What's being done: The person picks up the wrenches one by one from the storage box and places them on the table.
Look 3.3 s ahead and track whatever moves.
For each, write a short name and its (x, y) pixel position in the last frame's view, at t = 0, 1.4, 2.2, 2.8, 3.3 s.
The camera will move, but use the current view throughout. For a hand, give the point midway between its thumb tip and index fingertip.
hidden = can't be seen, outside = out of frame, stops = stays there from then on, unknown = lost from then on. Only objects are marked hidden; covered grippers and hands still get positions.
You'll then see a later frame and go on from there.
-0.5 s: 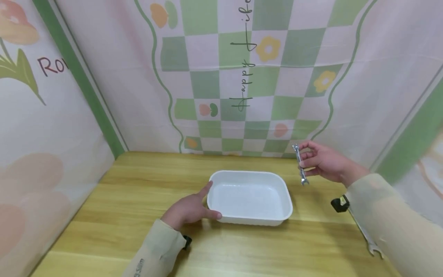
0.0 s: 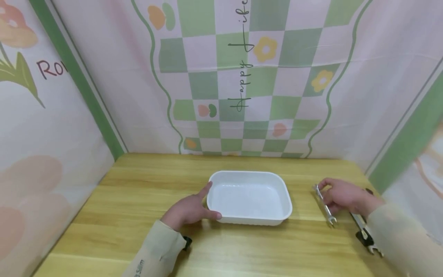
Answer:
small silver wrench: (325, 205) (326, 211) (343, 210) (347, 215) (347, 216)
right hand: (329, 197) (338, 219) (355, 219) stops

